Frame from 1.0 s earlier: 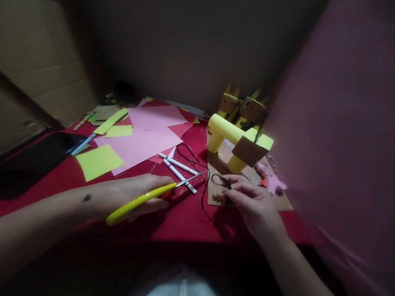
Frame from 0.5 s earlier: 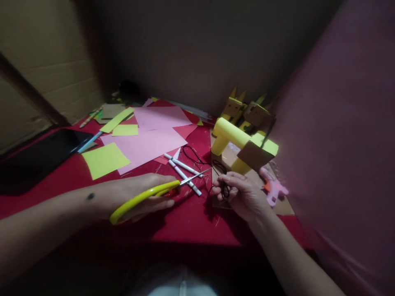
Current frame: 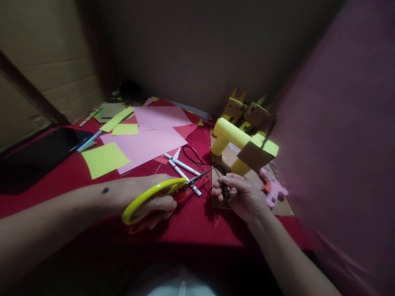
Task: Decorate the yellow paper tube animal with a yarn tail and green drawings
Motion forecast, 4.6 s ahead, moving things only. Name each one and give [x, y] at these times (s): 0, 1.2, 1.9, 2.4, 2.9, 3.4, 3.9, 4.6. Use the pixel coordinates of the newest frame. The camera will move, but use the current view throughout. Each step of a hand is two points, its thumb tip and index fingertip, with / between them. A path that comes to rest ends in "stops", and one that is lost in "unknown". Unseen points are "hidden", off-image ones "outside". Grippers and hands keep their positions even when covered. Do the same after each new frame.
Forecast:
red and yellow handled scissors: [173, 188] [133, 146] [128, 146] stops
looped bunch of black yarn: [224, 187] [227, 174] [214, 167] [204, 169] [198, 185] [211, 182] [208, 177] [204, 193]
left hand: [178, 208]/[158, 221] [140, 147]/[129, 149] [208, 167]/[200, 175] [201, 166]/[208, 167] [209, 170]/[213, 169] [199, 174]/[183, 188] [207, 167]/[201, 178] [207, 188]/[209, 188]
right hand: [221, 178]/[224, 182] [223, 169]/[225, 172] [213, 160]/[212, 164] [200, 173]/[200, 179] [197, 194]/[201, 204] [216, 185]/[213, 188] [212, 183]/[211, 185] [206, 200]/[203, 205]

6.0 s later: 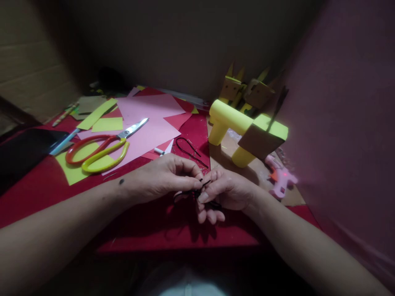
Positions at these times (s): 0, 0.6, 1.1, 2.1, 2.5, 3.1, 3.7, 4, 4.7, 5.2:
looped bunch of black yarn: [202, 192] [208, 194] [207, 192] [198, 177] [195, 175] [192, 170] [192, 175] [193, 173] [197, 175] [195, 177]
left hand: [206, 187]/[201, 192] [207, 186]/[202, 194] [205, 184]/[204, 194] [201, 169]/[199, 175] [202, 166]/[198, 175] [199, 162]/[198, 167] [202, 165]/[201, 171] [202, 165]/[200, 169] [204, 166]/[202, 166] [207, 170]/[207, 162]
right hand: [204, 201]/[200, 209] [205, 197]/[201, 204] [204, 197]/[198, 203] [197, 161]/[195, 174] [193, 180]/[191, 166] [206, 166]/[201, 155] [193, 169]/[198, 171] [195, 169]/[203, 170] [194, 167]/[205, 162] [195, 173]/[198, 172]

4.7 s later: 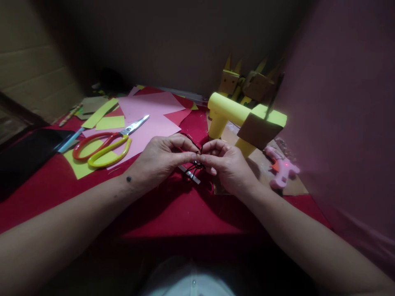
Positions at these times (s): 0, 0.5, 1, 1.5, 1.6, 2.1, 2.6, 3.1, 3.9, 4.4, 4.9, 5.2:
left hand: [203, 156]/[201, 157] [206, 160]/[206, 152] [204, 158]/[198, 155] [202, 162]/[199, 158] [203, 162]/[199, 159] [199, 161]/[199, 156] [200, 167]/[197, 165] [198, 161]/[201, 160] [193, 158]/[193, 160] [187, 155]/[189, 154] [193, 167]/[193, 166] [198, 166]/[196, 174]
right hand: [193, 157]/[204, 153] [194, 162]/[198, 162] [197, 155]/[198, 160] [196, 157]/[201, 159] [197, 158]/[201, 157] [197, 161]/[203, 156] [195, 162]/[201, 158] [203, 158]/[200, 155] [206, 156]/[197, 154] [204, 156]/[200, 154] [200, 156]/[200, 153] [200, 157]/[201, 154]

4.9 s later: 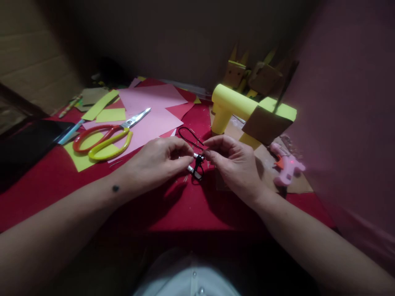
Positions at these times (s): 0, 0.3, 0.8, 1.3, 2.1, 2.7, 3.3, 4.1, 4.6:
looped bunch of black yarn: [199, 163] [198, 164] [196, 154] [199, 151] [198, 153] [195, 149] [174, 140] [191, 158] [195, 159]
left hand: [195, 161]/[195, 161] [200, 161]/[197, 169] [195, 150]/[192, 157] [195, 149]/[196, 155] [190, 149]/[194, 156] [187, 143]/[189, 151] [169, 131]/[173, 135] [187, 150]/[188, 159] [190, 154]/[191, 157]
right hand: [202, 150]/[203, 147] [202, 152]/[203, 148] [215, 142]/[216, 154] [189, 161]/[193, 165] [199, 158]/[189, 161] [197, 161]/[194, 168] [211, 147]/[206, 142] [196, 153]/[193, 151] [198, 152]/[192, 154]

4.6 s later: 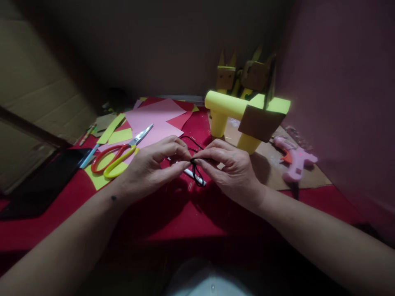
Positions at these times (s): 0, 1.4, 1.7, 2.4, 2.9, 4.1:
looped bunch of black yarn: [194, 166] [196, 162] [197, 160] [194, 157] [196, 174] [195, 157]
left hand: [189, 162]/[191, 165] [185, 158]/[185, 162] [178, 154]/[176, 160] [176, 154]/[172, 152] [205, 164]/[198, 168] [201, 158]/[196, 156]
right hand: [195, 159]/[190, 162] [204, 154]/[198, 163] [209, 153]/[209, 166] [202, 153]/[209, 160] [193, 158]/[203, 160] [195, 145]/[189, 147]

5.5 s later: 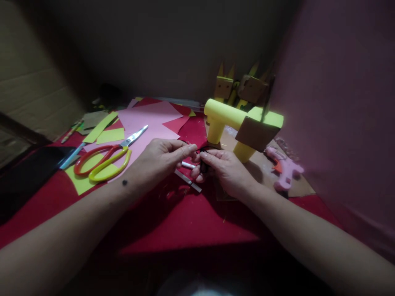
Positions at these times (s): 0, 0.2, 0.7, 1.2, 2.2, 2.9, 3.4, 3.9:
looped bunch of black yarn: [203, 160] [201, 161] [197, 164] [198, 158] [195, 171] [196, 170] [196, 170] [190, 164]
left hand: [201, 149]/[196, 164] [205, 151]/[196, 165] [204, 154]/[197, 156] [199, 151]/[194, 153] [203, 160]/[198, 164] [199, 162]/[193, 167] [198, 161]/[191, 167] [193, 157]/[188, 165]
right hand: [194, 152]/[194, 163] [192, 154]/[192, 166] [190, 158]/[191, 168] [191, 159]/[194, 157] [186, 159]/[201, 174] [195, 163]/[203, 172] [195, 165]/[204, 174] [190, 166]/[197, 175]

